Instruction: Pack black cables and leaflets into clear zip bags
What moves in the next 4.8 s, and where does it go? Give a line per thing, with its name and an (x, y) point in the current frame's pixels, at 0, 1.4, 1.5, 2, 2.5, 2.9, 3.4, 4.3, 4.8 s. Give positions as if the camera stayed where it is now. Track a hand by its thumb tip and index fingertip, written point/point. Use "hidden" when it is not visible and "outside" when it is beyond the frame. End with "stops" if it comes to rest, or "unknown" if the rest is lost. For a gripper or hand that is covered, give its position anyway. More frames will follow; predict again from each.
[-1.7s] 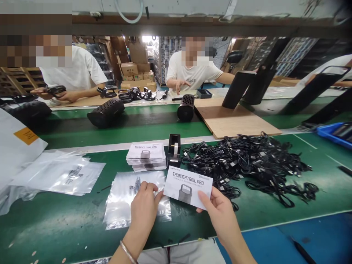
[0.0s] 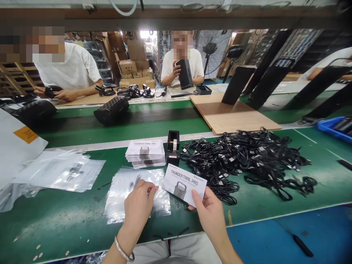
white Thunder Trail Pro leaflet: (184, 186) (144, 187) (141, 190) (141, 190) (138, 189) (137, 187) (136, 186) (138, 187) (134, 190)
coiled black USB cable: hidden hidden hidden hidden hidden hidden hidden (162, 194) (161, 182)
left hand: (154, 187)/(155, 193) (157, 197)/(156, 203) (159, 198)/(158, 206) (158, 194)/(157, 204) (154, 191)/(153, 199) (152, 185)/(151, 192) (153, 186)/(152, 192) (154, 187)/(153, 193) (150, 186)/(151, 193)
right hand: (192, 189)/(190, 186) (157, 197)/(160, 196) (158, 197)/(160, 193) (161, 195)/(159, 198) (159, 191)/(157, 196) (176, 163)/(175, 169) (177, 189)/(176, 194) (163, 191)/(160, 196) (165, 180)/(165, 179)

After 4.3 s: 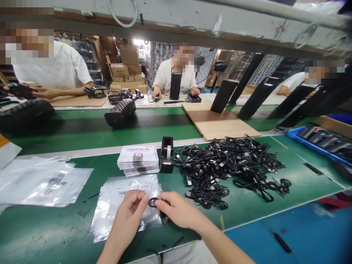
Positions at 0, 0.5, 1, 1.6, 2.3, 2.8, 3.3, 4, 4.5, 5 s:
white Thunder Trail Pro leaflet: (132, 197) (128, 201) (129, 206) (123, 216) (135, 207) (142, 196) (141, 198) (138, 198) hidden hidden
clear zip bag: (128, 202) (126, 205) (125, 206) (124, 213) (135, 204) (141, 195) (139, 197) (138, 198) hidden hidden
coiled black USB cable: (157, 203) (156, 190) (146, 198) (123, 233) (136, 214) (143, 207) (141, 208) (136, 216) hidden hidden
left hand: (149, 197)/(148, 202) (145, 195)/(146, 203) (145, 199)/(147, 205) (119, 209)/(129, 171) (128, 190)/(133, 186) (138, 185)/(125, 203) (136, 187)/(126, 203) (132, 195)/(130, 204) unknown
right hand: (158, 200)/(155, 205) (160, 188)/(160, 187) (153, 198)/(155, 196) (117, 218)/(129, 208) (158, 184)/(149, 187) (172, 160)/(170, 157) (165, 167)/(165, 173) (138, 202)/(149, 212) (140, 172)/(137, 161) (140, 161)/(141, 164)

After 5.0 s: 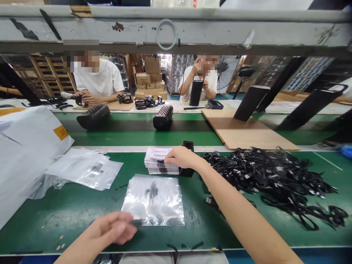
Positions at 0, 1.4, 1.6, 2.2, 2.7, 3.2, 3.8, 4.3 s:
white Thunder Trail Pro leaflet: (160, 155) (202, 197) (200, 203) (200, 206) (168, 192) (166, 191) (166, 191) (172, 190)
coiled black USB cable: hidden hidden hidden hidden hidden (204, 161) (188, 203) (169, 200)
left hand: (130, 209)/(137, 206) (172, 196)/(173, 203) (173, 197)/(172, 198) (173, 200)/(174, 206) (178, 201)/(176, 208) (178, 200)/(176, 208) (176, 198)/(175, 202) (178, 194)/(176, 196)
right hand: (165, 160)/(166, 163) (208, 203)/(207, 210) (205, 206)/(203, 211) (206, 212)/(197, 214) (182, 198)/(179, 199) (210, 166)/(209, 165) (191, 206)/(189, 210) (179, 190)/(176, 198)

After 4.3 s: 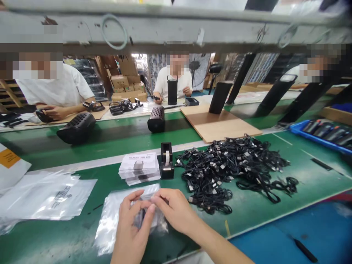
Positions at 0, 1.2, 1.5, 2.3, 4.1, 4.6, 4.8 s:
white Thunder Trail Pro leaflet: (136, 208) (145, 212) (148, 214) (151, 219) hidden hidden hidden
clear zip bag: (133, 211) (144, 210) (148, 210) (151, 214) hidden hidden hidden
left hand: (152, 206)/(152, 207) (136, 199)/(140, 192) (136, 199)/(143, 195) (138, 196)/(142, 189) unknown
right hand: (153, 200)/(152, 210) (155, 189)/(151, 195) (160, 180)/(152, 183) (169, 191)/(153, 196) (166, 214)/(170, 212) (198, 190)/(195, 174) (180, 164)/(179, 152)

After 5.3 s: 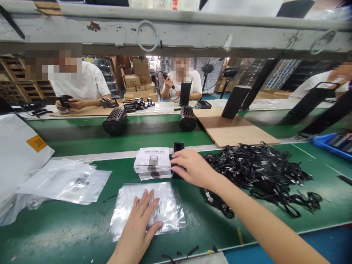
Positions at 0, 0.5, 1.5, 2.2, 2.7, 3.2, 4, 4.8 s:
white Thunder Trail Pro leaflet: (153, 158) (150, 158) (209, 206) (205, 208) (202, 227) (193, 230) (152, 199) (152, 197)
coiled black USB cable: hidden hidden hidden hidden hidden hidden (196, 170) (171, 205)
left hand: (158, 219)/(161, 200) (157, 222)/(154, 199) (175, 207)/(176, 213) (174, 208)/(174, 213) (175, 216)/(175, 213) (177, 219)/(176, 218) (165, 208)/(163, 212) (161, 202)/(159, 205)
right hand: (173, 167)/(171, 163) (153, 162)/(155, 165) (219, 209)/(212, 203) (213, 213)/(207, 204) (211, 231)/(206, 236) (204, 236)/(199, 242) (196, 169)/(191, 170) (173, 213)/(168, 209)

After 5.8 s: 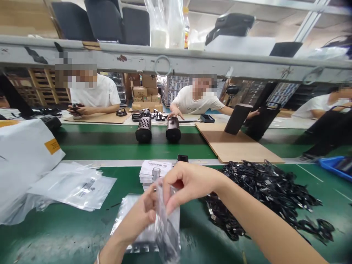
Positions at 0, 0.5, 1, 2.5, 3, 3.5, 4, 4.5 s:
white Thunder Trail Pro leaflet: (167, 229) (163, 206) (163, 208) (155, 213) hidden hidden hidden hidden
clear zip bag: (166, 222) (163, 204) (163, 206) (155, 213) hidden hidden hidden hidden
coiled black USB cable: (167, 238) (162, 217) (163, 213) (154, 227) hidden hidden hidden hidden
white Thunder Trail Pro leaflet: (156, 169) (156, 169) (156, 169) (156, 169) (156, 169) (157, 168) (185, 214) (198, 219)
left hand: (154, 212)/(166, 185) (156, 195)/(163, 194) (150, 192)/(152, 189) (151, 207)/(149, 204) unknown
right hand: (167, 212)/(166, 209) (181, 207)/(178, 174) (179, 194)/(169, 198) (156, 215)/(166, 230) (160, 177)/(160, 172) (162, 180)/(161, 185) (197, 216)/(194, 217) (211, 220)/(205, 220)

